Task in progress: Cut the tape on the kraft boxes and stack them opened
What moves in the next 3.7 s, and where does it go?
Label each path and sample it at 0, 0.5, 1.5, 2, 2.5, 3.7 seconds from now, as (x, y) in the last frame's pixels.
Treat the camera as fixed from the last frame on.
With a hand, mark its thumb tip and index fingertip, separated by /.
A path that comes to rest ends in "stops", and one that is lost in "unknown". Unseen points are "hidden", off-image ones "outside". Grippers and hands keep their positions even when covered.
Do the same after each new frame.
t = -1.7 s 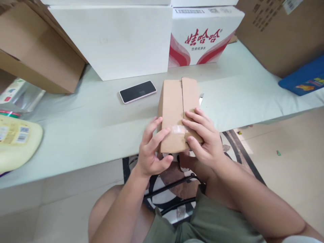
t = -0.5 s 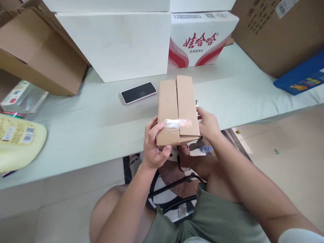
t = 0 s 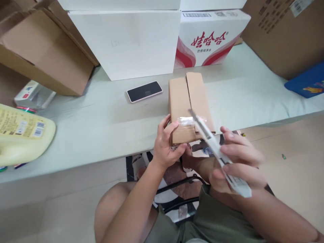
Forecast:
white utility knife: (207, 121) (214, 159) (209, 157) (218, 157) (213, 151) (233, 127)
left hand: (185, 144)/(178, 123) (187, 145)/(180, 123) (189, 146)/(182, 124) (190, 145)/(183, 122) (190, 144)/(183, 121) (177, 137)/(170, 116)

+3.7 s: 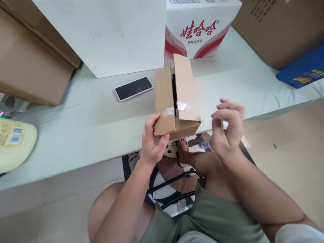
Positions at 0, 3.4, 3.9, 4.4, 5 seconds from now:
small kraft cardboard box: (176, 100) (135, 107) (206, 85) (254, 24) hidden
white utility knife: (223, 123) (203, 111) stops
left hand: (167, 136)/(159, 114) (68, 113)/(93, 113) (77, 115)/(97, 115) (88, 113)/(105, 116) (59, 121)/(83, 125)
right hand: (212, 122)/(207, 122) (194, 111)/(198, 111) (238, 105)/(238, 115) (259, 69)/(265, 68) (203, 90)/(202, 90)

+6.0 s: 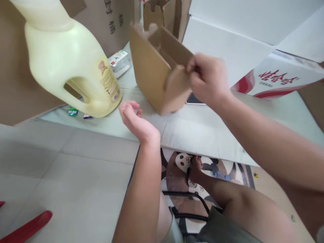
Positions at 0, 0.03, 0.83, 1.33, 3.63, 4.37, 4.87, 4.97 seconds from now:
small kraft cardboard box: (162, 71) (164, 78) (203, 134) (196, 140) (224, 136) (228, 131) (223, 127) (225, 129)
white utility knife: (275, 143) (275, 143) (275, 143) (275, 143) (275, 143) (275, 143) (275, 143) (265, 143)
left hand: (130, 105)/(138, 107) (128, 104)/(135, 105) (220, 112)/(200, 122) (218, 114)/(200, 108) (221, 117)/(208, 127) (223, 127)/(216, 125) (246, 142)/(251, 138) (247, 143)/(253, 138)
right hand: (194, 77)/(189, 76) (205, 83)/(202, 85) (254, 151)/(298, 141) (271, 160)/(267, 149) (289, 148)/(320, 132) (276, 145)/(266, 128) (264, 138)/(257, 133) (248, 142)/(245, 140)

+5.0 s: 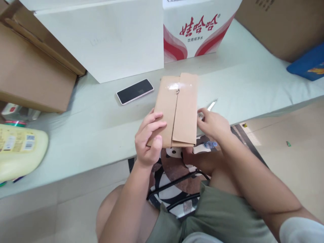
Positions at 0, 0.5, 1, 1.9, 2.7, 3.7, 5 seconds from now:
small kraft cardboard box: (176, 111) (179, 110) (183, 113) (196, 110) (195, 110) (200, 110) (183, 102)
white utility knife: (208, 110) (213, 94) (264, 117) (239, 101) (221, 100) (260, 105) hidden
left hand: (159, 134)/(166, 125) (164, 135)/(172, 126) (179, 146)/(176, 130) (220, 150)/(208, 130) (213, 147)/(205, 129) (214, 151)/(201, 127) (143, 122)/(144, 118)
right hand: (195, 115)/(197, 113) (208, 105)/(207, 102) (222, 116)/(225, 110) (219, 111)/(213, 100) (211, 121)/(201, 101) (235, 124)/(232, 98) (203, 118)/(226, 84)

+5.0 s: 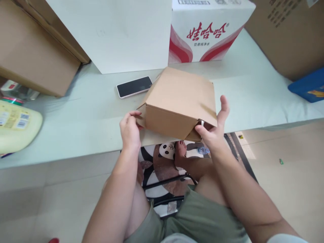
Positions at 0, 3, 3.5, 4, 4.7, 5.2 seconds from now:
small kraft cardboard box: (177, 105) (152, 122) (158, 130) (165, 139) (163, 136) (162, 135)
right hand: (193, 123)/(221, 94) (216, 107)/(206, 110) (208, 109)/(205, 114) (201, 110)/(195, 113) (192, 113)/(197, 110) (191, 117)/(192, 115)

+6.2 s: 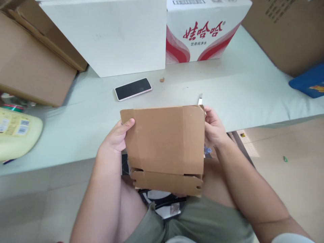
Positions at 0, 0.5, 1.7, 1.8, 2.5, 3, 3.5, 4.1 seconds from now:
small kraft cardboard box: (165, 148) (168, 140) (310, 59) (304, 24) hidden hidden hidden hidden
small kraft cardboard box: (33, 62) (33, 62) (33, 62) (33, 62) (33, 62) (33, 62) (79, 76) (156, 121)
left hand: (135, 119)/(139, 118) (134, 112)/(139, 114) (74, 106)/(101, 111) (73, 105)/(101, 111) (38, 118)/(66, 120) (15, 131)/(13, 135) outside/(0, 150) (31, 129)/(63, 125)

